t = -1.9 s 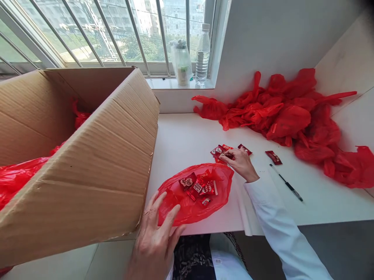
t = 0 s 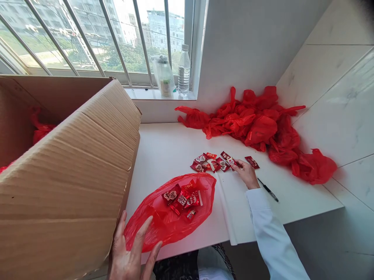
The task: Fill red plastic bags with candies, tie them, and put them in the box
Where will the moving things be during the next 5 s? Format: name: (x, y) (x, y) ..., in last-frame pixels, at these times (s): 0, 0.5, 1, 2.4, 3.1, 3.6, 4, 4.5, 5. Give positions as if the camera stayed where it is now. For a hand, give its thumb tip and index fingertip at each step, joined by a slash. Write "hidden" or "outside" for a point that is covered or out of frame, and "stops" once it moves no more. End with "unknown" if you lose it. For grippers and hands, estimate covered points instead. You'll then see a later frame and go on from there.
red plastic bag: (172, 208) (176, 212) (175, 213) (185, 228) (186, 223) (195, 227) (190, 239) (188, 238) (183, 230)
dark red candy packet with round logo: (233, 163) (223, 165) (211, 160) (222, 169) stops
left hand: (147, 246)/(151, 219) (150, 246)/(150, 230) (151, 250)/(148, 232) (143, 252)/(154, 238) outside/(122, 242) (183, 209)/(190, 218) (196, 232)/(204, 217) (189, 201)/(191, 228) (187, 224)/(195, 223)
right hand: (231, 164)/(231, 161) (223, 163)/(224, 160) (203, 163)/(204, 161) (226, 198)/(218, 194) (226, 192)/(222, 189) (215, 208)/(213, 212) (193, 212)/(183, 220) (195, 201)/(195, 204) (196, 217)/(190, 212)

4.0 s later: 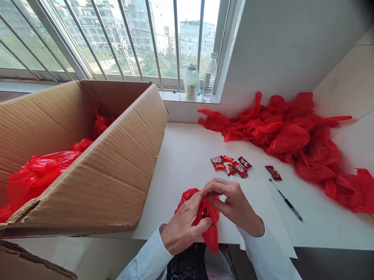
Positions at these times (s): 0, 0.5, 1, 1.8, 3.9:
red plastic bag: (203, 216) (202, 217) (199, 210) (194, 202) hidden
left hand: (208, 216)/(216, 206) (204, 188)/(203, 213) (200, 208)/(207, 209) (189, 204)/(197, 199) (165, 208)/(169, 204)
right hand: (207, 197)/(199, 201) (209, 190)/(209, 193) (210, 203)/(204, 198) (205, 192)/(204, 196) (233, 142)/(224, 141)

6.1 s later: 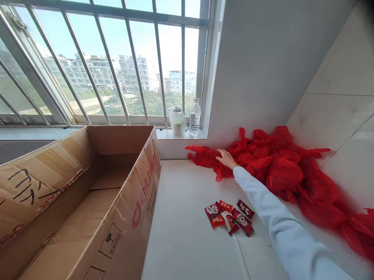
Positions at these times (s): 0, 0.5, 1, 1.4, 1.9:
red plastic bag: (205, 156) (197, 153) outside outside outside
right hand: (216, 156)/(217, 152) (204, 150)/(204, 148) outside/(207, 277) outside outside/(241, 277)

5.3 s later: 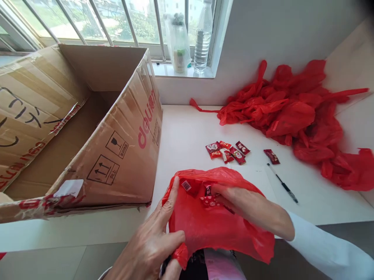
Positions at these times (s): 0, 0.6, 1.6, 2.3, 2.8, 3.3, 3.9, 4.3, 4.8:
red plastic bag: (216, 218) (216, 207) (211, 209) (220, 207) (218, 225) (203, 228) (195, 215) (197, 219) (190, 229)
dark red candy packet with white lettering: (243, 148) (242, 146) (229, 206) (229, 206) hidden hidden hidden hidden hidden
left hand: (173, 244)/(185, 255) (179, 240)/(195, 217) (149, 246)/(167, 240) (126, 238)/(141, 224) unknown

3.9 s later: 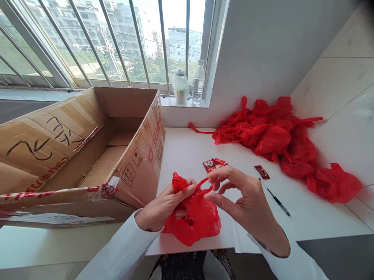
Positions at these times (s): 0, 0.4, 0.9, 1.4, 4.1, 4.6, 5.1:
red plastic bag: (194, 215) (196, 219) (191, 230) (198, 214) (110, 176) stops
red plastic bag: (223, 135) (223, 135) (223, 135) (223, 135) (213, 132) (210, 135) (190, 159)
left hand: (200, 186)/(192, 197) (204, 189)/(193, 207) (202, 221)/(198, 231) (183, 198)/(190, 192) unknown
right hand: (207, 197)/(206, 186) (206, 188)/(208, 194) (218, 226)/(205, 213) (200, 188)/(188, 190) (202, 122)/(203, 120) (211, 127)/(211, 127) (212, 148)/(215, 144)

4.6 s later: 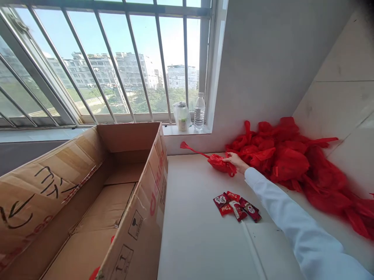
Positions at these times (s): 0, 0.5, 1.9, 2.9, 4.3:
red plastic bag: (221, 163) (202, 194) (225, 267) (229, 270) outside
right hand: (221, 154)/(221, 153) (228, 181)/(229, 173) (264, 265)/(251, 241) (256, 251)/(255, 250) outside/(293, 273)

